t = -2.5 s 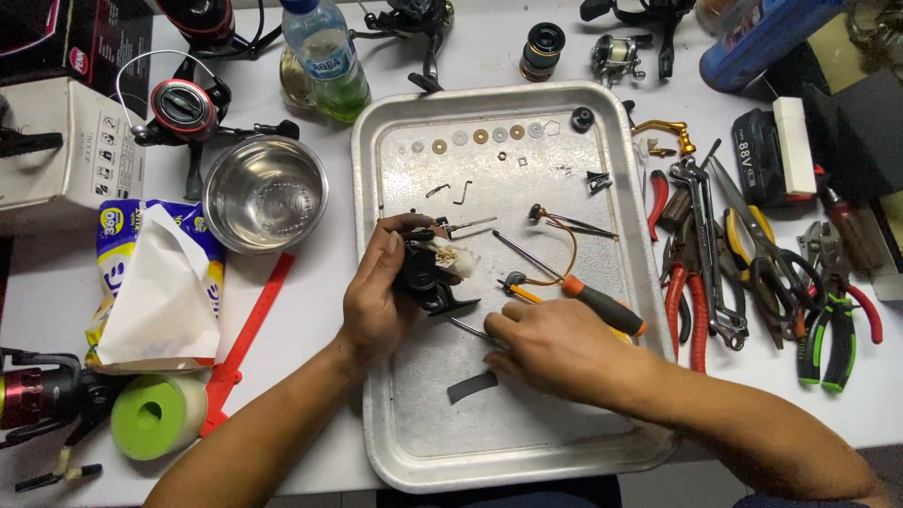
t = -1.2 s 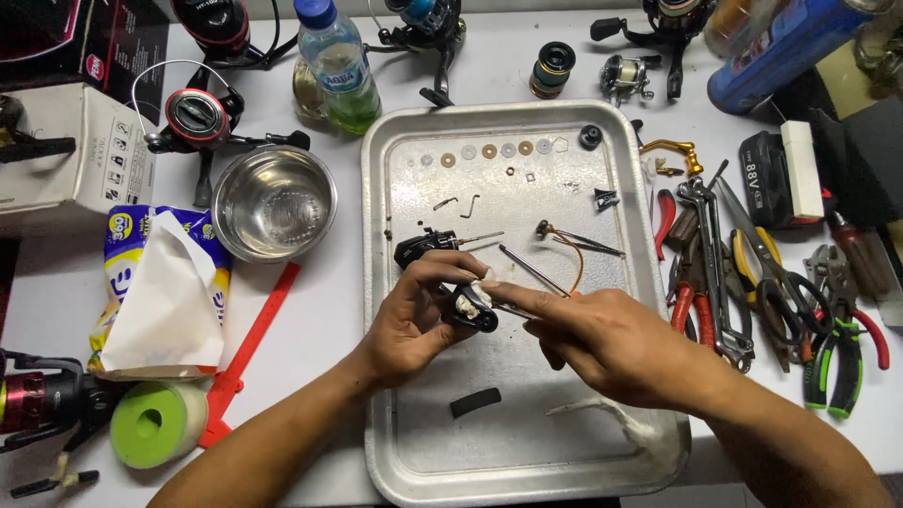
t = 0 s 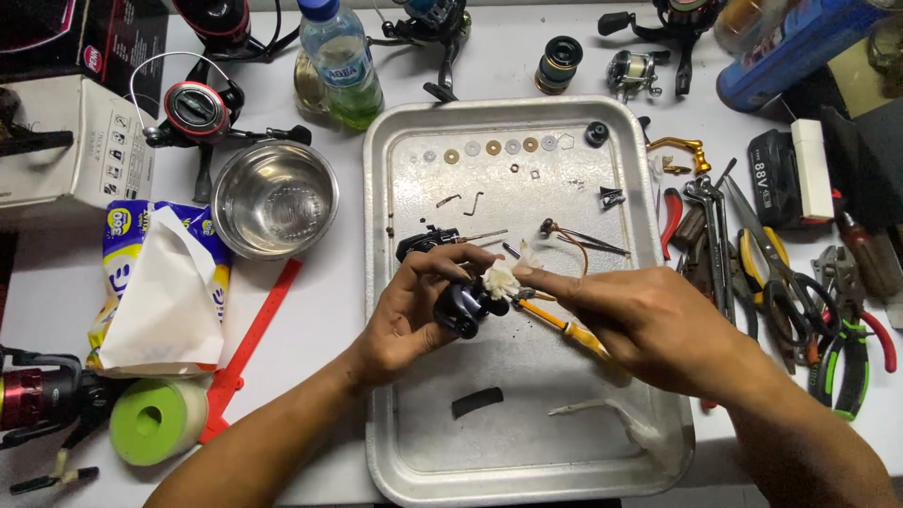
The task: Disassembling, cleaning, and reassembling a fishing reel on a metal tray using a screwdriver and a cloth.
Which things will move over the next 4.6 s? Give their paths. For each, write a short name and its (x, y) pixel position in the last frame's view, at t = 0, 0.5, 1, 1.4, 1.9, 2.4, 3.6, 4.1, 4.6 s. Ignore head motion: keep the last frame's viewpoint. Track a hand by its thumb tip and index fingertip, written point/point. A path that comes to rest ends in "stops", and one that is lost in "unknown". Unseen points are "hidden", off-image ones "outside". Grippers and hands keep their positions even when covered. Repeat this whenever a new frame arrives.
black reel rotor: (466, 305) (466, 303) (463, 302) (464, 301) (442, 293) (446, 291) (449, 300) (446, 301) (448, 324)
crumpled white tissue wad: (501, 281) (492, 286) (486, 281) (481, 273) (482, 292) (445, 302) (462, 325) (516, 259) (490, 277)
left hand: (459, 324)/(461, 277) (438, 306)/(463, 266) (431, 289)/(471, 258) (441, 288)/(464, 258) (432, 266)/(469, 254) (438, 269)/(466, 270) (450, 273)/(474, 281) (441, 278)/(470, 268) (461, 309)/(474, 294)
right hand: (582, 313)/(519, 272) (554, 326)/(506, 286) (535, 318)/(489, 273) (527, 314)/(490, 265) (536, 320)/(496, 279) (505, 326)/(453, 301) (532, 322)/(471, 316) (574, 284)/(532, 256) (548, 291)/(502, 261)

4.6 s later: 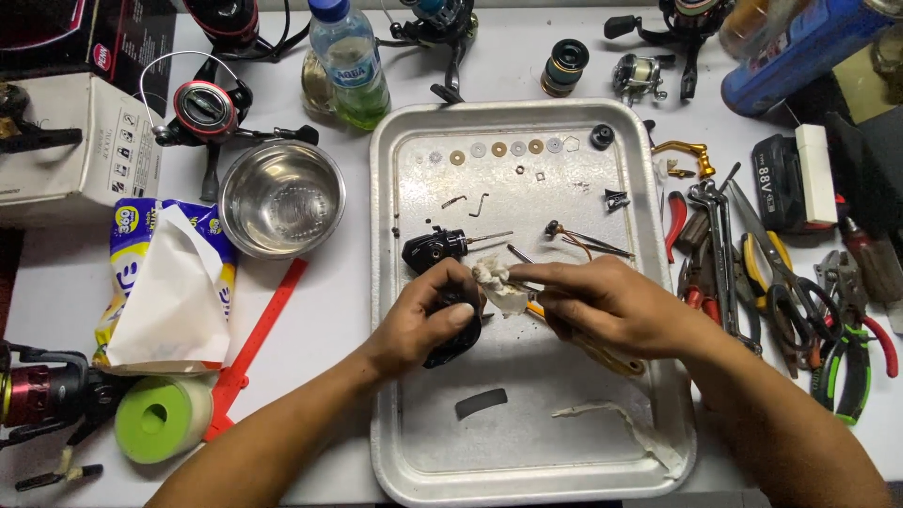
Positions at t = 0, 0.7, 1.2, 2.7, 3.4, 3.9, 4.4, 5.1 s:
black reel rotor: (454, 327) (458, 315) (448, 315) (443, 325) (453, 320) (459, 314) (475, 313) (481, 317)
crumpled white tissue wad: (497, 281) (492, 307) (484, 302) (492, 328) (496, 317) (501, 305) (507, 321) (501, 342)
thin silver metal tool: (531, 288) (518, 331) (526, 309) (534, 315) (518, 311) (524, 304) (526, 319) (527, 340)
left hand: (468, 312)/(480, 297) (499, 325)/(487, 309) (488, 314)/(488, 295) (476, 324)/(482, 312) (490, 318)/(491, 299) (460, 305)/(472, 273) (473, 351)/(491, 263) (513, 376)/(501, 262)
right hand: (554, 295)/(509, 265) (541, 334)/(489, 279) (554, 312)/(503, 282) (537, 331)/(512, 303) (510, 325)/(494, 297) (524, 306)/(507, 294) (531, 325)/(518, 322) (526, 347)/(517, 339)

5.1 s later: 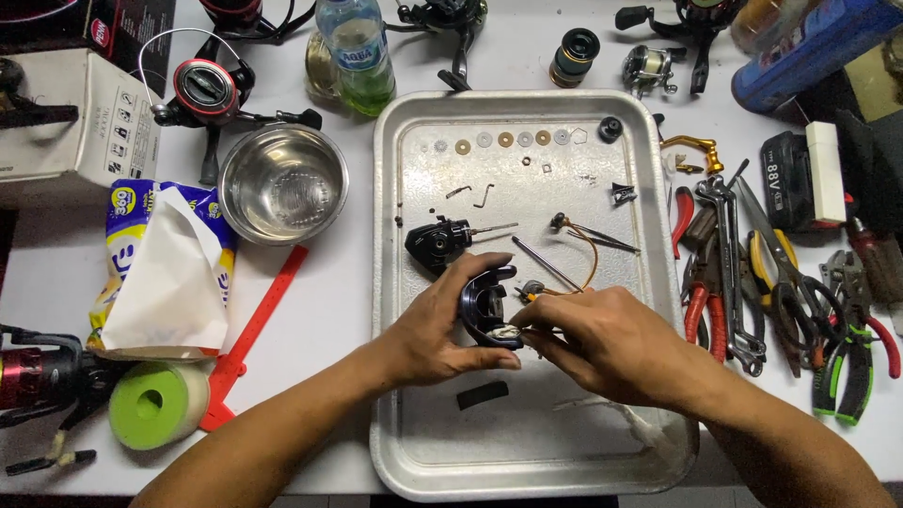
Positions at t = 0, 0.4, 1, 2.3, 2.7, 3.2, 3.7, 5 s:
black reel rotor: (485, 308) (493, 324) (497, 329) (497, 330) (496, 328) (497, 329) (490, 313) (471, 281)
crumpled white tissue wad: (505, 333) (509, 343) (516, 343) (515, 344) (515, 350) (517, 347) (510, 334) (485, 308)
left hand: (517, 368)/(506, 252) (520, 378)/(519, 272) (527, 373)/(519, 275) (517, 357)/(519, 279) (507, 351)/(514, 274) (526, 371)/(518, 274) (518, 372)/(510, 262) (480, 315)/(487, 236)
right hand: (530, 338)/(522, 330) (533, 355)/(526, 342) (541, 358)/(542, 352) (536, 357)/(530, 346) (533, 357)/(532, 351) (537, 356)/(531, 341) (536, 331)/(530, 335) (506, 326)/(505, 323)

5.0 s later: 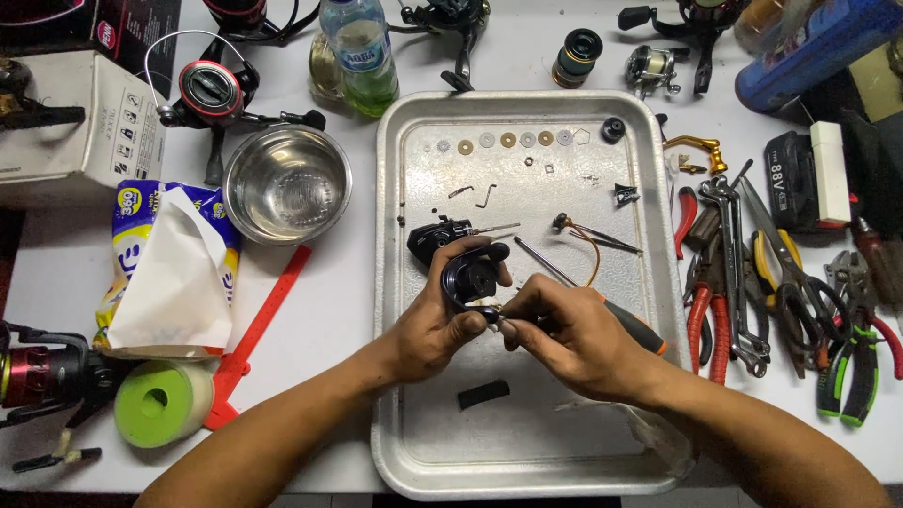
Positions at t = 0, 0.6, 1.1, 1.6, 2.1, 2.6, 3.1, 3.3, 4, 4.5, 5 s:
black reel rotor: (473, 281) (474, 282) (476, 277) (459, 268) (471, 279) (474, 281) (478, 277) (476, 275) (469, 271) (478, 277) (437, 280)
crumpled white tissue wad: (487, 308) (484, 311) (488, 314) (496, 297) (489, 317) (481, 317) (494, 306) (494, 309) (500, 292) (512, 290) (471, 273)
left hand: (482, 314)/(489, 236) (462, 302)/(487, 238) (452, 288)/(499, 244) (413, 240)/(507, 235) (444, 299)/(492, 238) (450, 310)/(489, 240) (473, 305)/(493, 245) (462, 301)/(491, 242) (453, 283)/(478, 232) (479, 317)/(482, 231) (480, 306)/(477, 239)
right hand: (508, 326)/(507, 323) (501, 325)/(503, 327) (501, 322)/(503, 324) (515, 313)/(513, 313) (502, 324)/(504, 328) (497, 328)/(497, 333) (505, 321)/(501, 322) (506, 323)/(502, 324) (521, 312)/(507, 273) (514, 320)/(501, 303) (525, 327)/(500, 306)

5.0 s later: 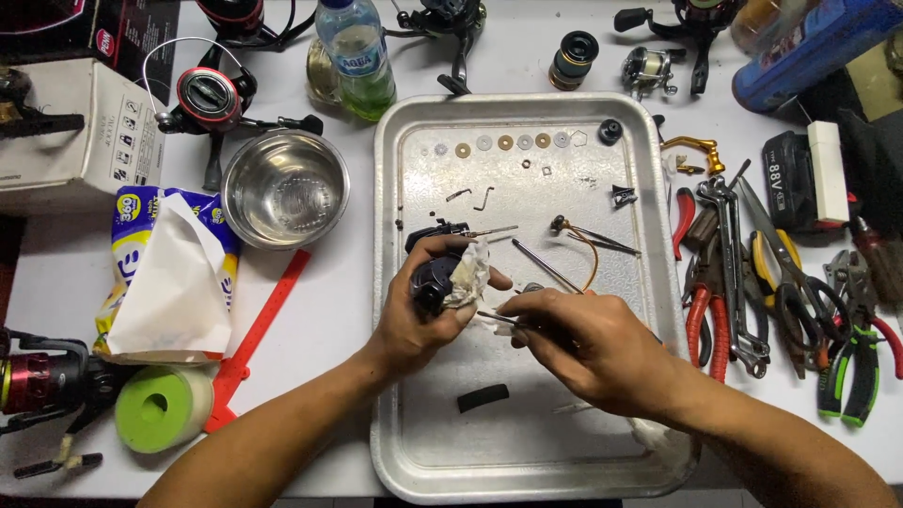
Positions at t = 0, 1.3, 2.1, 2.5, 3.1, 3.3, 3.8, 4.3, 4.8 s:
black reel rotor: (435, 284) (474, 307) (474, 315) (493, 322) (505, 340) (513, 371) (490, 326) (481, 328) (478, 329)
crumpled white tissue wad: (468, 277) (503, 318) (502, 333) (505, 346) (518, 356) (520, 346) (574, 274) (554, 292) (533, 345)
thin silver metal tool: (509, 320) hidden hidden hidden hidden (531, 303) (619, 238) (589, 268) hidden
left hand: (478, 310)/(474, 242) (490, 372)/(487, 255) (508, 378)/(488, 265) (506, 384)/(507, 273) (518, 398)/(531, 293) (528, 414)/(540, 313) (520, 379)/(505, 274) (515, 363)/(479, 270) (515, 361)/(488, 275)
right hand: (523, 330)/(498, 309) (521, 349)/(519, 352) (530, 346)/(526, 345) (530, 348)/(497, 342) (522, 356)/(512, 344) (528, 332)/(521, 322) (589, 265)/(606, 248) (558, 292)/(559, 263) (524, 339)/(516, 322)

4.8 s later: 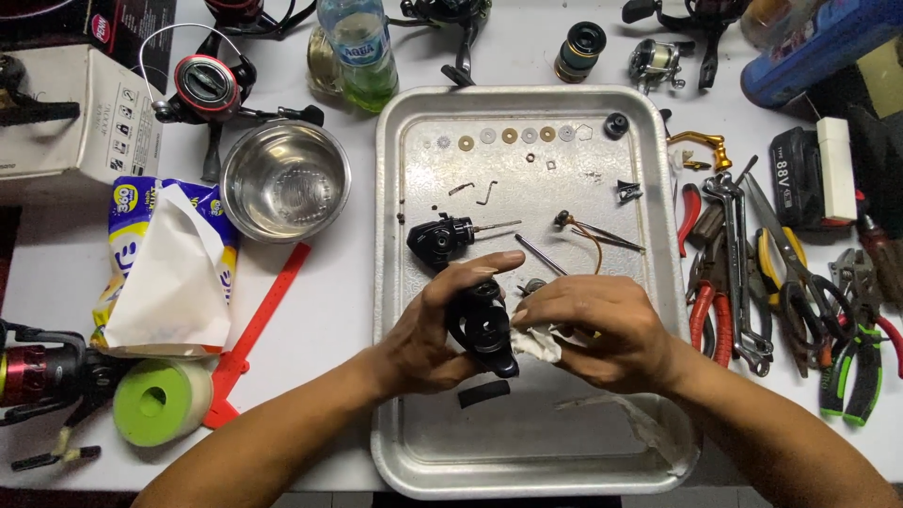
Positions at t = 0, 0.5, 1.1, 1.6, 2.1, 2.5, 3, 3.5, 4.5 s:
black reel rotor: (481, 326) (478, 318) (475, 317) (475, 311) (479, 314) (478, 310) (482, 316) (488, 324) (481, 305)
crumpled white tissue wad: (536, 343) (531, 346) (550, 323) (523, 342) (527, 348) (526, 348) (528, 364) (533, 320) (515, 333)
thin silver metal tool: hidden hidden hidden hidden hidden hidden (556, 378) (569, 377) (593, 376)
left hand: (518, 359)/(492, 271) (516, 349)/(487, 260) (509, 364)/(487, 263) (514, 361)/(487, 257) (510, 363)/(486, 261) (512, 355)/(491, 259) (516, 363)/(503, 265) (518, 375)/(508, 271) (500, 377)/(496, 250)
right hand: (527, 337)/(520, 319) (515, 338)/(507, 325) (528, 304)/(518, 298) (518, 329)/(512, 321) (528, 321)/(510, 329) (535, 317)/(508, 322) (542, 333)/(514, 339) (540, 288)/(531, 291) (532, 333)/(523, 332)

